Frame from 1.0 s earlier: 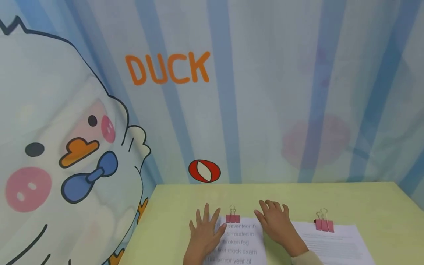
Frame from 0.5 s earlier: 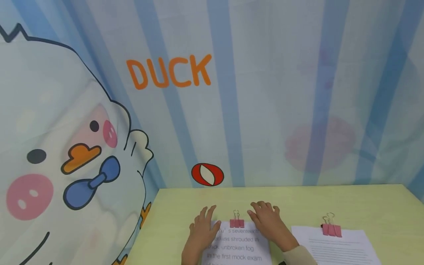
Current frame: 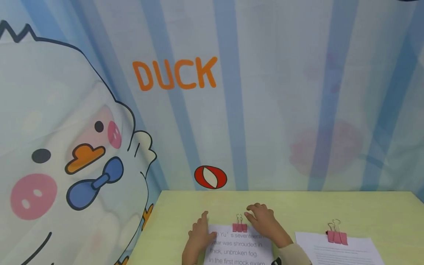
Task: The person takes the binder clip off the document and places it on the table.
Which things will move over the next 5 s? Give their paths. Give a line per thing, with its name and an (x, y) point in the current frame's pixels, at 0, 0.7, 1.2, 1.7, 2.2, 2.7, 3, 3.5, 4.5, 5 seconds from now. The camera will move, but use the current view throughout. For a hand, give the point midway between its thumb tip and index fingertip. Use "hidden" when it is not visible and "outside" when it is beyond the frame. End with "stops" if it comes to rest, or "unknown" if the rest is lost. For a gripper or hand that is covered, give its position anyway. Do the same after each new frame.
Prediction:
small pink binder clip: (240, 227) (240, 227) (240, 227) (241, 227) (241, 228) (236, 223) (236, 219) (250, 223) (284, 243) (282, 245)
left hand: (213, 215) (213, 224) stops
right hand: (243, 206) (238, 209) (234, 212) (234, 213) (236, 215) (234, 209) (235, 206) (248, 209) (278, 226) (279, 226)

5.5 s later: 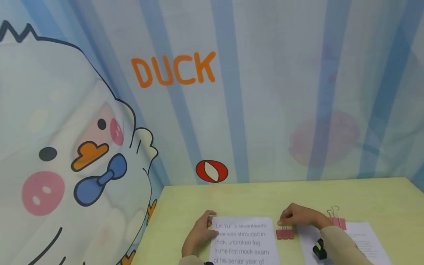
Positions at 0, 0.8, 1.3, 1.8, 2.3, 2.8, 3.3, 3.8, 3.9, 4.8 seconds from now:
left hand: (217, 216) (217, 216) (215, 214) (211, 203) (221, 196) (237, 195) (257, 196) (272, 199) (275, 200) (300, 210)
right hand: (274, 217) (273, 217) (273, 213) (280, 206) (290, 203) (301, 202) (310, 203) (317, 202) (317, 202) (325, 205)

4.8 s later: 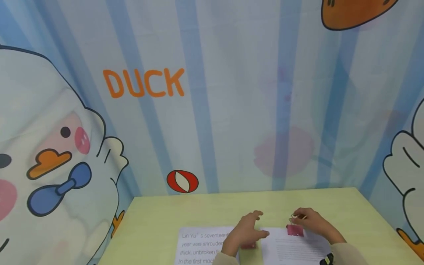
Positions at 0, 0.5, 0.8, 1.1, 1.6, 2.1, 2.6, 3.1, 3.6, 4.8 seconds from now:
large pink binder clip: (295, 230) (295, 230) (295, 229) (295, 229) (295, 228) (294, 228) (294, 228) (294, 229) (296, 228) (292, 219)
left hand: (262, 216) (269, 227) (269, 231) (271, 234) (270, 235) (271, 237) stops
right hand: (285, 211) (286, 214) (285, 210) (286, 213) (287, 214) (284, 209) (287, 211) (289, 211) (289, 211) (281, 202)

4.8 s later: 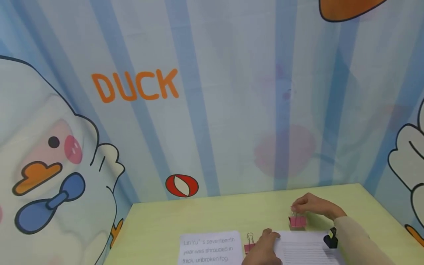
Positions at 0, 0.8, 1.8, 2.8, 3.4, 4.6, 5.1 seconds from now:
large pink binder clip: (297, 221) (312, 220) (340, 231) (350, 244) stops
left hand: (275, 242) (275, 241) (275, 242) (275, 242) (276, 242) (280, 243) (279, 233)
right hand: (285, 203) (298, 200) (323, 210) (332, 223) (330, 222) (334, 211) (334, 205)

